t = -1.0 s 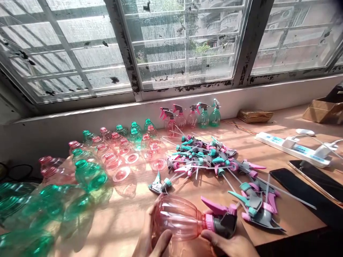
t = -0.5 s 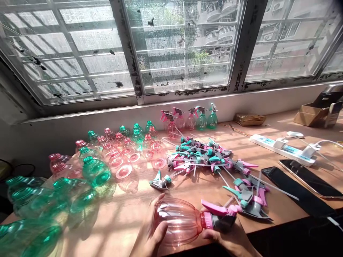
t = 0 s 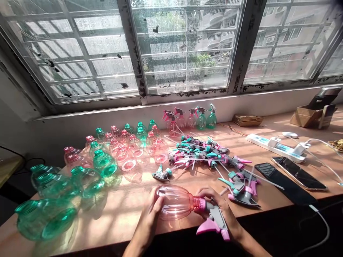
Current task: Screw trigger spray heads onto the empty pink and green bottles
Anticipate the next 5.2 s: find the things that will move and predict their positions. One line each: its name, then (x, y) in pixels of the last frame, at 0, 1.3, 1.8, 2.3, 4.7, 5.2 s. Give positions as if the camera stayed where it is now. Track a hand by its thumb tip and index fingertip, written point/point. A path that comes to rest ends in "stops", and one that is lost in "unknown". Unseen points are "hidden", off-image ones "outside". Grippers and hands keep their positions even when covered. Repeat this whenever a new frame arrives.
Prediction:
translucent pink bottle: (174, 203) (178, 199) (180, 196) (181, 198) stops
pink and grey trigger spray head: (214, 217) (213, 197) (215, 193) stops
left hand: (163, 193)/(168, 192) (178, 212)/(165, 179) (176, 213)/(163, 179) (176, 214)/(160, 178) (178, 221)/(162, 183) (177, 220)/(162, 182)
right hand: (193, 212)/(196, 201) (197, 200)/(198, 199) (201, 196)/(201, 192) (200, 201)/(204, 202) (200, 200)/(202, 200) (200, 201)/(201, 198)

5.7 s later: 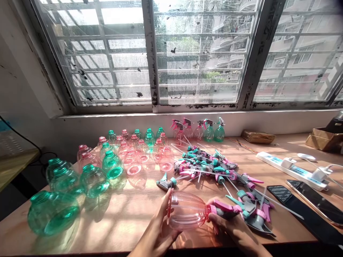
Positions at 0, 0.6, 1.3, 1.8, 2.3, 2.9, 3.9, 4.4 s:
left hand: (179, 228)/(169, 190) (179, 229)/(169, 189) (181, 235)/(169, 191) (181, 230)/(170, 190) (181, 235)/(169, 191) (181, 235)/(170, 192) (180, 235)/(170, 192) (181, 232)/(168, 190)

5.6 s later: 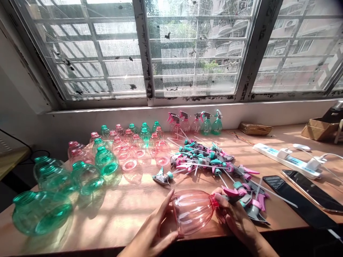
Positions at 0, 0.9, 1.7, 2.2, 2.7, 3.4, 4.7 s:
translucent pink bottle: (193, 211) (187, 210) (186, 208) (184, 208) (184, 207) (185, 207) (187, 209)
left hand: (174, 235)/(170, 194) (177, 234)/(169, 190) (178, 228)/(167, 187) (178, 232)/(165, 187) (179, 230)/(166, 185) (178, 228)/(166, 186) (175, 229)/(167, 189)

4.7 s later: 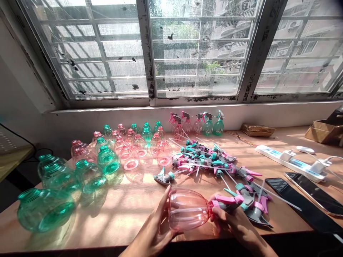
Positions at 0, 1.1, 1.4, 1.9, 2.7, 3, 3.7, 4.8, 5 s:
left hand: (176, 230)/(168, 189) (176, 231)/(170, 189) (174, 224)/(169, 188) (180, 236)/(171, 189) (178, 231)/(169, 188) (180, 238)/(170, 190) (179, 233)/(169, 187) (180, 234)/(169, 188) (182, 235)/(170, 186)
right hand: (211, 205)/(213, 216) (212, 205)/(213, 215) (212, 205)/(213, 215) (213, 205)/(214, 212) (212, 206)/(215, 213) (213, 206)/(215, 214) (212, 205)/(214, 213) (211, 207)/(213, 209) (212, 207)/(211, 204)

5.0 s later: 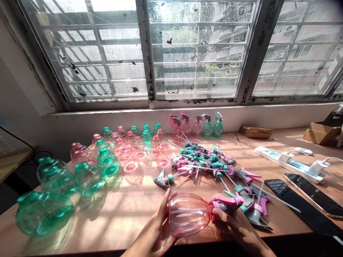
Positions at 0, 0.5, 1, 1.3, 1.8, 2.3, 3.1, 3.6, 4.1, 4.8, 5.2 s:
left hand: (182, 238)/(170, 188) (179, 239)/(169, 190) (179, 240)/(169, 191) (180, 242)/(168, 190) (177, 237)/(169, 192) (179, 236)/(167, 189) (179, 240)/(166, 190) (180, 236)/(171, 190) (177, 232)/(168, 190) (180, 236)/(169, 189) (180, 240)/(168, 191)
right hand: (211, 210)/(211, 206) (211, 210)/(215, 218) (213, 207)/(215, 219) (211, 208)/(212, 216) (211, 209)/(215, 220) stops

